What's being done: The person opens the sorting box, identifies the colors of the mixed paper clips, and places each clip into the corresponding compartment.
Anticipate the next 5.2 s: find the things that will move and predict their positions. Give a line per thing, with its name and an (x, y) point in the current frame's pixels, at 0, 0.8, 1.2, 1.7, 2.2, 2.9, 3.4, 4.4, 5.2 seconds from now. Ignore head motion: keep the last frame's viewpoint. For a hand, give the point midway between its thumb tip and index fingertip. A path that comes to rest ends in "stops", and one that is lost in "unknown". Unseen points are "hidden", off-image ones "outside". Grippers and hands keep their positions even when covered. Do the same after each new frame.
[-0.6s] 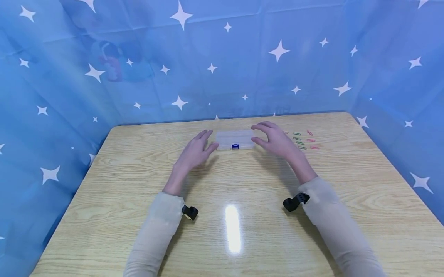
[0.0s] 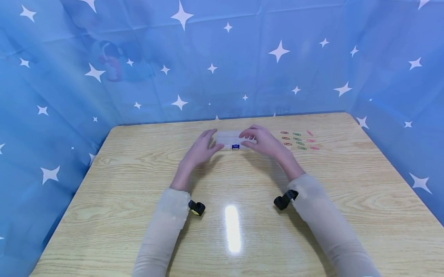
right hand: (246, 141) (244, 145) (244, 145) (244, 146) (244, 146) (254, 139) (255, 135) (257, 125) (258, 126)

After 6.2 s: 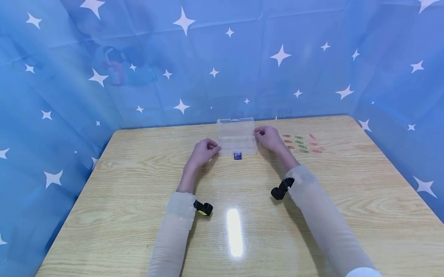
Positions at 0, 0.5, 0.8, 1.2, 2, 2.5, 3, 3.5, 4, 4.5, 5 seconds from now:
red paper clip: (291, 147) (291, 147) (291, 147) (291, 147) (291, 147) (291, 147) (290, 147) (289, 146) (282, 141) (272, 141) (259, 140)
right hand: (260, 132) (263, 132) (268, 131) (275, 131) (289, 136) (296, 142) (298, 147) (298, 147) (292, 142) (281, 141) (267, 141)

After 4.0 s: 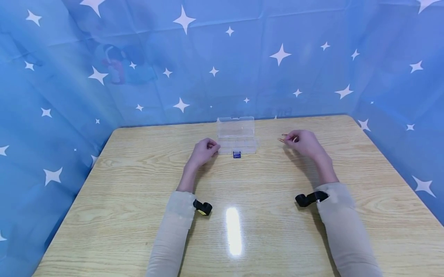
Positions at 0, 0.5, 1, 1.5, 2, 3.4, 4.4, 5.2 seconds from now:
red paper clip: (282, 140) (271, 140) (258, 139) (251, 143) (251, 148) stops
right hand: (291, 141) (281, 140) (267, 140) (259, 144) (260, 144) (289, 136) (295, 141) (288, 138)

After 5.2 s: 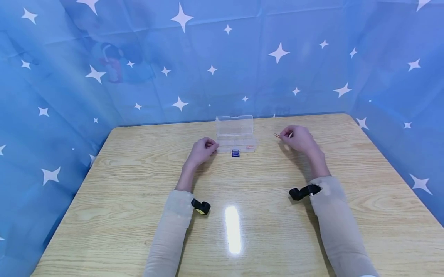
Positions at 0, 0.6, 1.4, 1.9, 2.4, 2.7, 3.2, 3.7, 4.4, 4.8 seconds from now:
red paper clip: (277, 136) (263, 135) (249, 142) (248, 146) stops
right hand: (287, 137) (271, 137) (258, 143) (258, 142) (270, 134) (278, 132) (289, 132) (292, 135) (292, 134) (288, 132)

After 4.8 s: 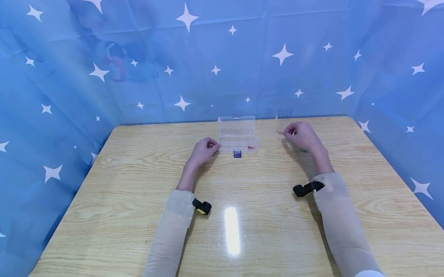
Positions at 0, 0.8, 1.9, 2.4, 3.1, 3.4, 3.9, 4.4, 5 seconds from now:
red paper clip: (280, 132) (264, 137) (251, 147) stops
right hand: (290, 133) (274, 138) (260, 144) (269, 140) (293, 141) (300, 142) (309, 147) (312, 151) (307, 148)

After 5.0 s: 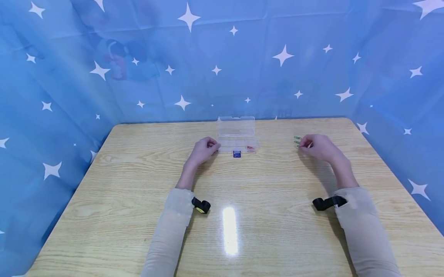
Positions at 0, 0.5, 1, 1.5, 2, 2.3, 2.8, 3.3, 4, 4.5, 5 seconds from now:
green paper clip: (300, 147) (282, 141) (261, 139) (247, 138) (243, 143) (244, 147) stops
right hand: (306, 148) (290, 143) (269, 140) (255, 140) (249, 143) (249, 143) (257, 140) (276, 139) (300, 139) (307, 144) (308, 147)

